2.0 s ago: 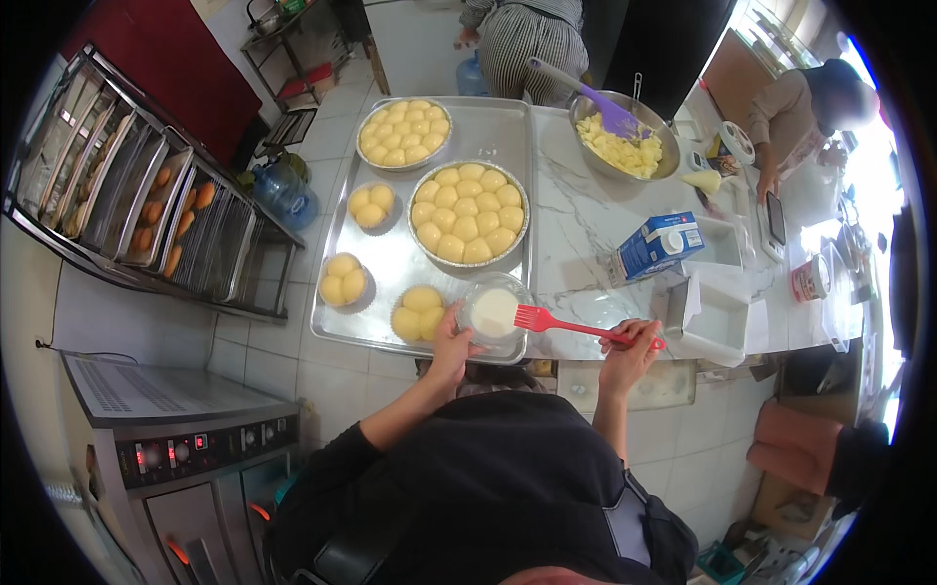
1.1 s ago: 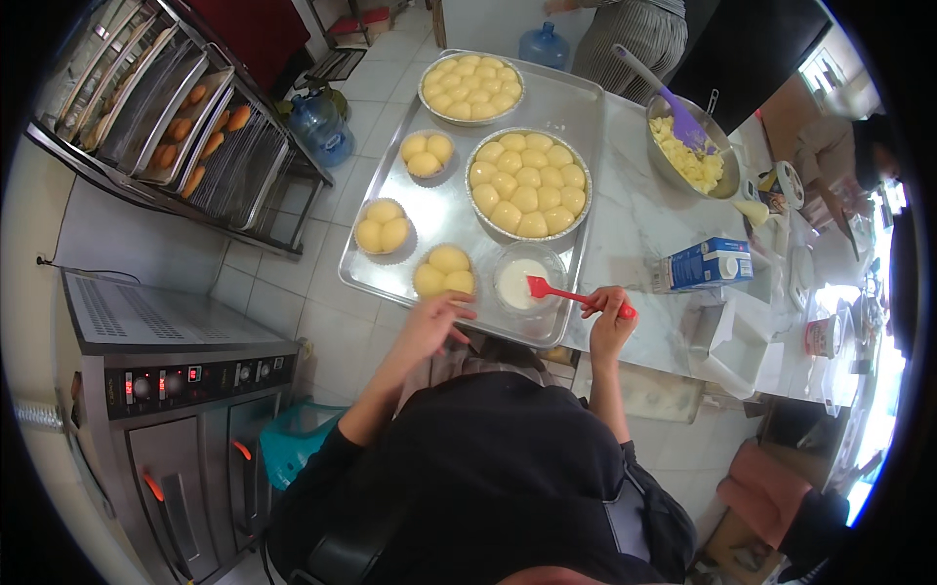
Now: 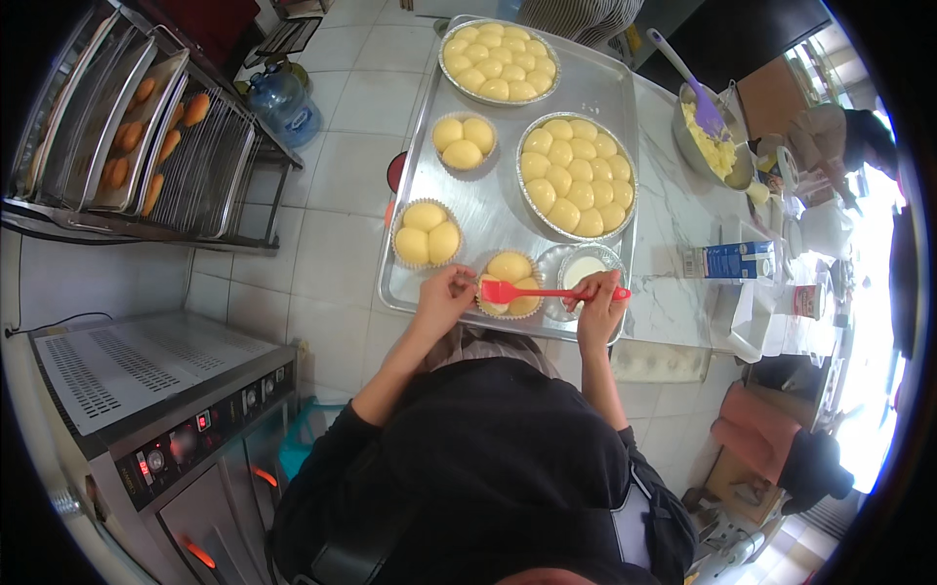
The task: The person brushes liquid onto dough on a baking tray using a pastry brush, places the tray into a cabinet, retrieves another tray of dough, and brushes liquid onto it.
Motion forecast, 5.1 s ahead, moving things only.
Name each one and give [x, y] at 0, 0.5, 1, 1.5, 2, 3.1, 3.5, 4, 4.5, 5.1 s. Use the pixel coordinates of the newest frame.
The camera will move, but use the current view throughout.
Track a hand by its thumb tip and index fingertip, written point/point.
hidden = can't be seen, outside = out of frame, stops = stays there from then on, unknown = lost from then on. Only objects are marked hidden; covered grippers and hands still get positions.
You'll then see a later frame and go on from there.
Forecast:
red silicone pastry brush: [553, 292] [557, 302] [580, 297] [587, 298] [587, 297] [654, 302] [568, 283] [587, 275] [565, 281] [573, 275]
left hand: [473, 289]/[473, 276] [470, 288]/[468, 273] [468, 289]/[465, 275] [468, 291]/[465, 277] [474, 282]/[472, 266] [483, 296]/[485, 257] [480, 300]/[478, 262] [478, 300]/[473, 263] [482, 302]/[479, 268] [476, 302]/[468, 268]
right hand: [619, 275]/[595, 291] [615, 276]/[591, 295] [633, 267]/[609, 290] [636, 278]/[613, 297] [642, 287]/[615, 299] [700, 314]/[691, 310] [619, 273]/[608, 272] [628, 271]/[619, 271] [612, 270]/[606, 270] [598, 272]/[602, 272]

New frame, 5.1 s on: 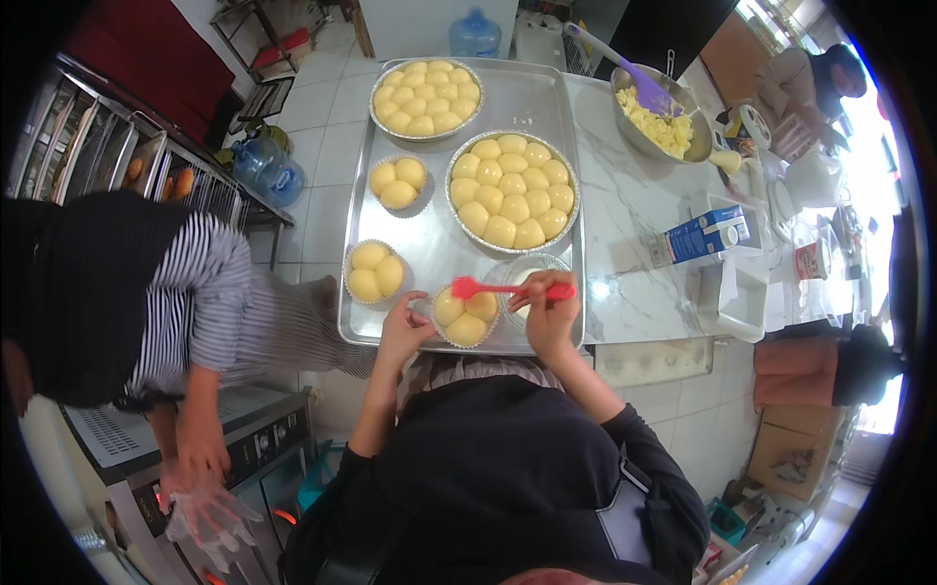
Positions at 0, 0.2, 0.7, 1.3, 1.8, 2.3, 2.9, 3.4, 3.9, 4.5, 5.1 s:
red silicone pastry brush: [509, 290] [491, 319] [615, 305] [598, 309] [593, 308] [597, 314] [605, 330] [605, 347] [596, 339] [612, 317] [619, 320]
left hand: [435, 329]/[426, 299] [433, 326]/[424, 295] [483, 212]/[390, 131] [688, 368]/[669, 367] [674, 398]/[672, 389] unknown
right hand: [535, 282]/[541, 282] [508, 315]/[516, 315] [660, 309]/[649, 307] [640, 305]/[630, 308] [633, 309]/[624, 308] [641, 319]/[632, 317] [645, 351]/[634, 344] [654, 375]/[644, 365] [636, 362]/[630, 356] [658, 333]/[649, 327] [662, 340]/[653, 334]

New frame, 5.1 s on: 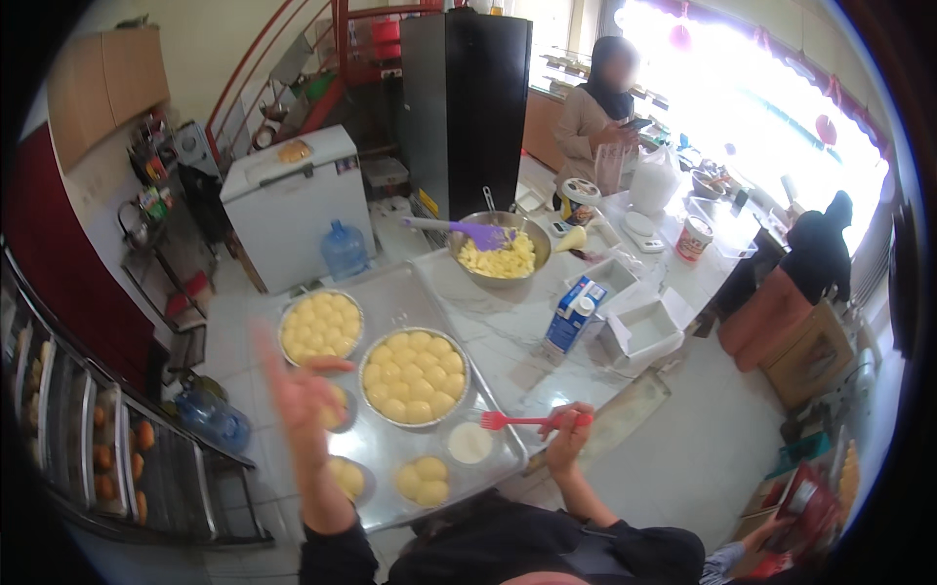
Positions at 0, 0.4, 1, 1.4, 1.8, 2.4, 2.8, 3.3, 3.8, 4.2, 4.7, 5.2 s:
red silicone pastry brush: [533, 421] [510, 444] [517, 449] [468, 472] [458, 472] [450, 457] [452, 459] [468, 464] [455, 470] [455, 459] [459, 477] [435, 476]
left hand: [322, 386]/[274, 329] [394, 476]/[390, 458] [402, 475]/[401, 460] [405, 473]/[403, 474] [401, 481]/[398, 487] [405, 495]/[404, 499] [410, 500]/[407, 504] [411, 503]/[408, 507] [412, 499]/[407, 506] [412, 502]/[404, 510] [401, 497]/[399, 505] [399, 493]/[398, 499]
right hand: [574, 411]/[567, 412] [536, 435]/[532, 438] [544, 442]/[541, 440] [523, 459]/[508, 465] [506, 459]/[493, 463] [484, 437]/[476, 444] [489, 436]/[478, 445] [510, 442]/[498, 453] [502, 452]/[490, 460] [493, 444]/[486, 450] [485, 463]/[482, 466] [453, 457]/[450, 462]

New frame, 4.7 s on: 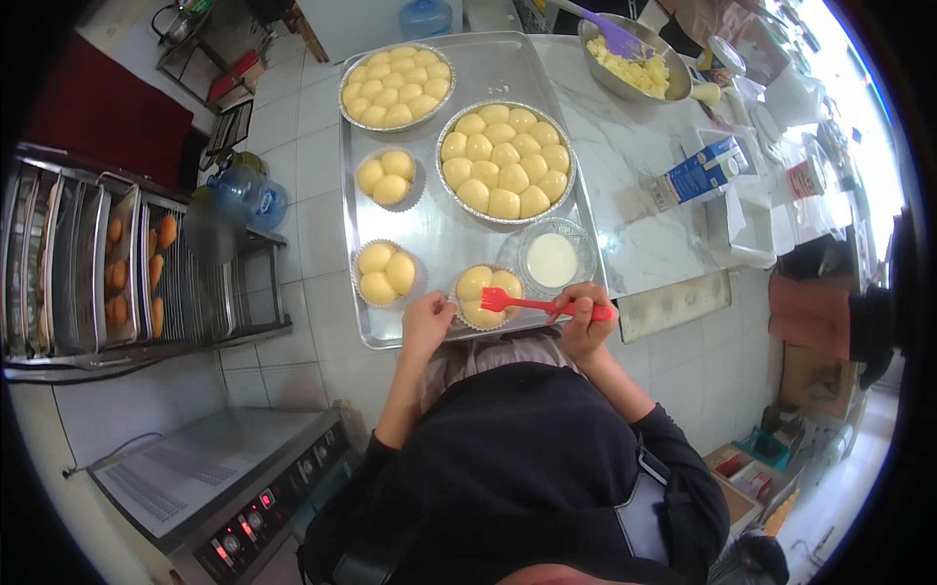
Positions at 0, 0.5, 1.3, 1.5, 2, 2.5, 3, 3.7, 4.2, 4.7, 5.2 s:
red silicone pastry brush: [543, 306] [514, 296] [605, 260] [610, 264] [602, 264] [593, 252] [625, 238] [561, 228] [443, 241] [409, 253] [420, 257]
left hand: [451, 304]/[446, 314] [450, 299]/[447, 306] [429, 276]/[422, 281] [416, 270]/[412, 277] [374, 263]/[364, 260] [389, 317]/[342, 258] [394, 305]/[348, 249] [414, 301]/[359, 255] stops
right hand: [583, 300]/[571, 300] [546, 279]/[535, 283] [642, 245]/[626, 258] [643, 250]/[626, 260] [629, 246]/[617, 258] [603, 234]/[602, 243] [669, 223]/[647, 233] [624, 208]/[605, 216] [481, 206]/[472, 228] [439, 221]/[435, 241] [454, 223]/[449, 241]

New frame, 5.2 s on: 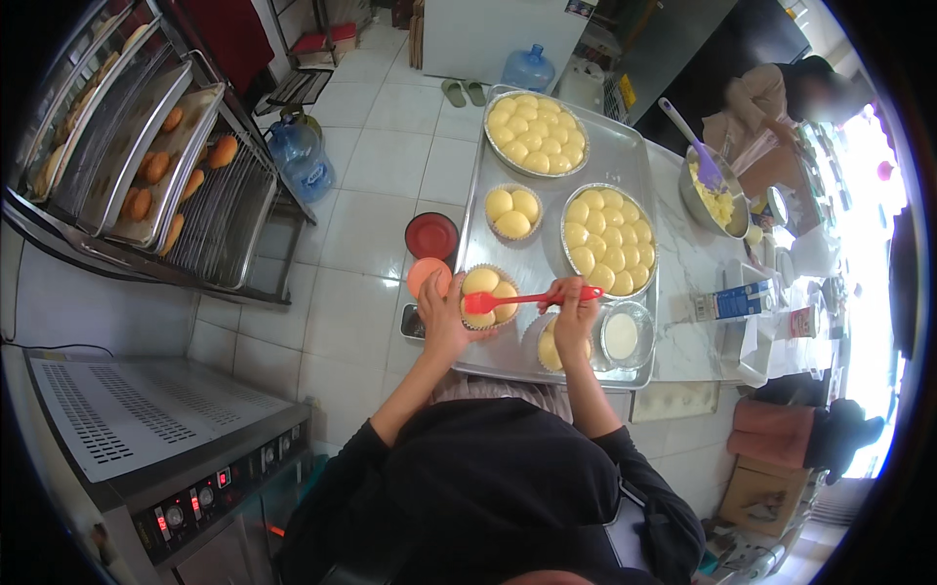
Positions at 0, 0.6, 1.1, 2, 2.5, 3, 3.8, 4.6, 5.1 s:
red silicone pastry brush: [531, 298] [595, 311] [602, 313] [717, 353] [656, 367] [654, 349] [619, 317] [560, 273] [539, 281]
left hand: [492, 331]/[464, 275] [488, 333]/[460, 276] [486, 328]/[458, 273] [421, 267]/[378, 181] [445, 339]/[456, 254] [459, 332]/[467, 256] [454, 279]/[451, 267] [456, 293]/[454, 287] [457, 313]/[451, 311]
right hand: [578, 281]/[561, 294] [654, 306]/[632, 315] [661, 312]/[641, 322] [763, 363]/[740, 367] [686, 367]/[664, 371] [674, 342]/[659, 352] [682, 322]/[664, 327] [605, 268]/[586, 278] [587, 262]/[570, 278]

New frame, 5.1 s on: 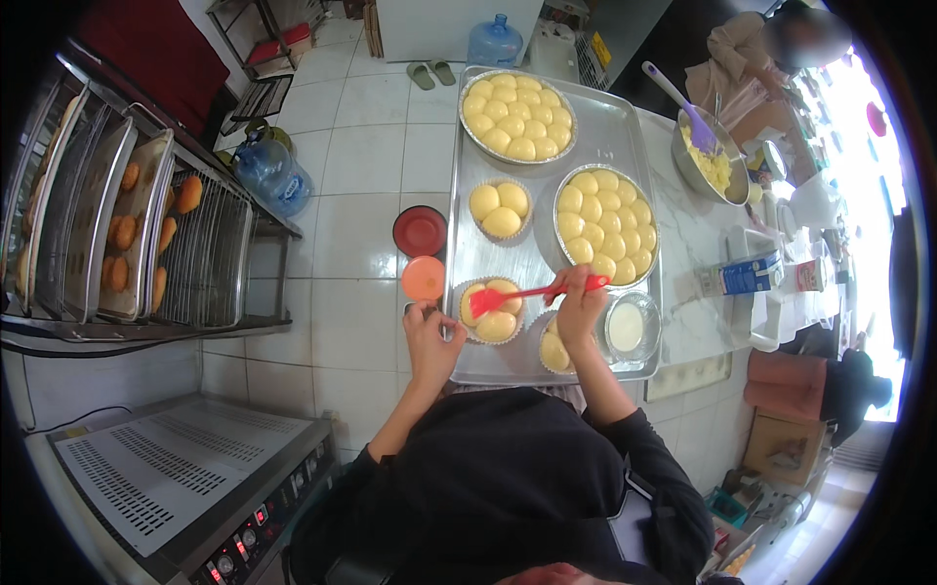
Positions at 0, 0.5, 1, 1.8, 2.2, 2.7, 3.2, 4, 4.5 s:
red silicone pastry brush: [537, 291] [531, 290] [539, 330] [588, 300] [617, 314] [673, 344] [682, 361] [560, 303] [558, 312]
left hand: [457, 328]/[450, 328] [460, 337]/[452, 335] [459, 337]/[452, 336] [474, 281]/[468, 275] [449, 290]/[442, 285] [457, 296]/[451, 292] [454, 291]/[448, 293] [454, 300]/[447, 301] [458, 304]/[449, 305]
right hand: [587, 265]/[570, 283] [575, 257]/[557, 278] [572, 316]/[560, 326] [626, 286]/[606, 296] [664, 311]/[642, 318] [704, 344]/[682, 351] [716, 363]/[695, 366] [609, 291]/[590, 301] [607, 311]/[586, 312]

